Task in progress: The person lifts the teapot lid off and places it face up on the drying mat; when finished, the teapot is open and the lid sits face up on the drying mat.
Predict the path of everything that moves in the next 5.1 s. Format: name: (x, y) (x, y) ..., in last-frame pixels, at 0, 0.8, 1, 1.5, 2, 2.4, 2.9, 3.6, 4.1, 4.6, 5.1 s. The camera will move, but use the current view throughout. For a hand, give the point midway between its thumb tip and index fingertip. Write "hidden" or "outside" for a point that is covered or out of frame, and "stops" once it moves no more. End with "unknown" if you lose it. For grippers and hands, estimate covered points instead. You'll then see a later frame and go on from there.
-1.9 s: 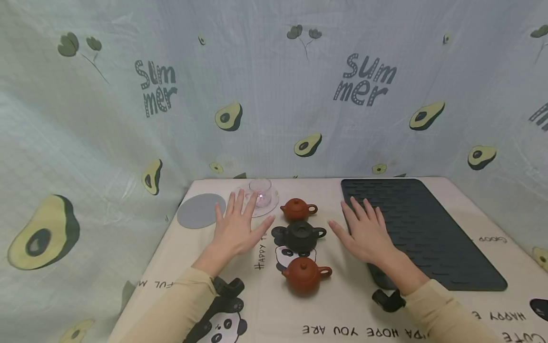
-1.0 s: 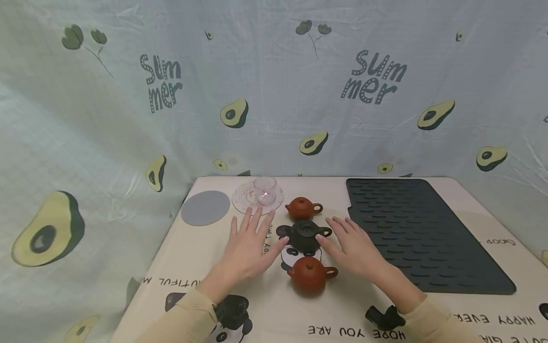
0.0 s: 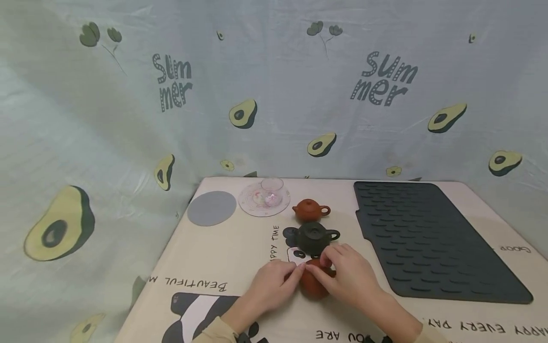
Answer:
larger red-brown clay teapot lid: (316, 266) (319, 265) (317, 258) (308, 229) (322, 210) (330, 204) (356, 198) (406, 194) (428, 202) (459, 218) (459, 217)
right hand: (314, 268) (316, 259) (315, 250) (304, 217) (323, 203) (331, 198) (350, 190) (398, 193) (422, 201) (455, 214) (461, 219)

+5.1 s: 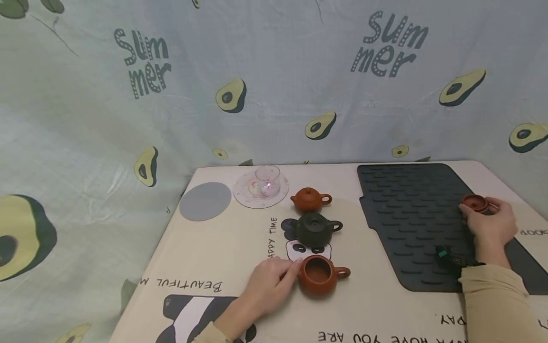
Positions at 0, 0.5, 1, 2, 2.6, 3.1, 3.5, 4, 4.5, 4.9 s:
left hand: (293, 274) (292, 273) (292, 274) (292, 274) (291, 274) (291, 271) (292, 269) (284, 245) (291, 227) (292, 223)
right hand: (476, 204) (476, 204) (474, 205) (471, 195) (408, 175) (342, 189) (315, 215) (310, 222) stops

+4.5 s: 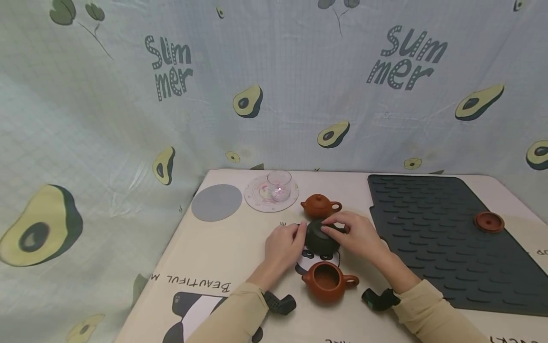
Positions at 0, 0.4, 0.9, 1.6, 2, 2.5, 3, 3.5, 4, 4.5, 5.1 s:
dark green clay teapot lid: (321, 229) (321, 229) (325, 224) (334, 216) (336, 213) (337, 212) (346, 206) (349, 208) (347, 210) (355, 205) (367, 203)
right hand: (320, 228) (320, 227) (324, 220) (332, 210) (335, 203) (339, 202) (347, 198) (341, 203) (336, 210) (345, 199) (358, 197)

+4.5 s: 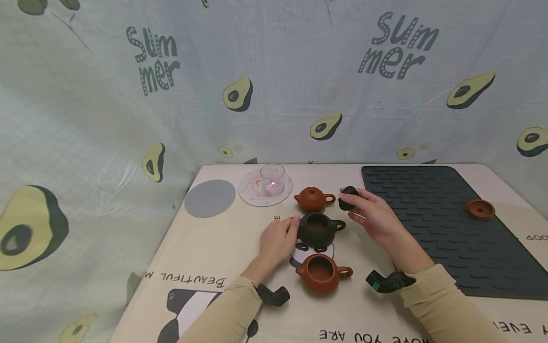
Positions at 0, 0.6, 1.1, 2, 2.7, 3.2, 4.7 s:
dark green clay teapot lid: (348, 198) (360, 196) (394, 186) (431, 207) (432, 207) hidden (432, 207)
left hand: (295, 224) (293, 225) (293, 226) (293, 225) (294, 224) (293, 222) (291, 201)
right hand: (339, 192) (351, 190) (389, 177) (430, 202) (431, 202) (398, 185) (310, 187)

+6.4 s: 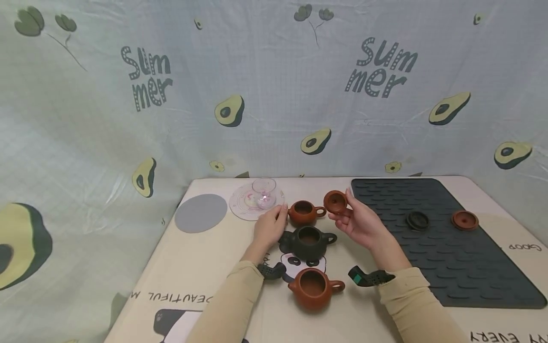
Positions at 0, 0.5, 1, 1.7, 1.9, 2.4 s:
small red-brown clay teapot lid: (336, 202) (333, 203) (338, 200) (352, 200) (368, 199) (388, 214)
right hand: (338, 195) (334, 196) (337, 195) (341, 202) (359, 199) (381, 211)

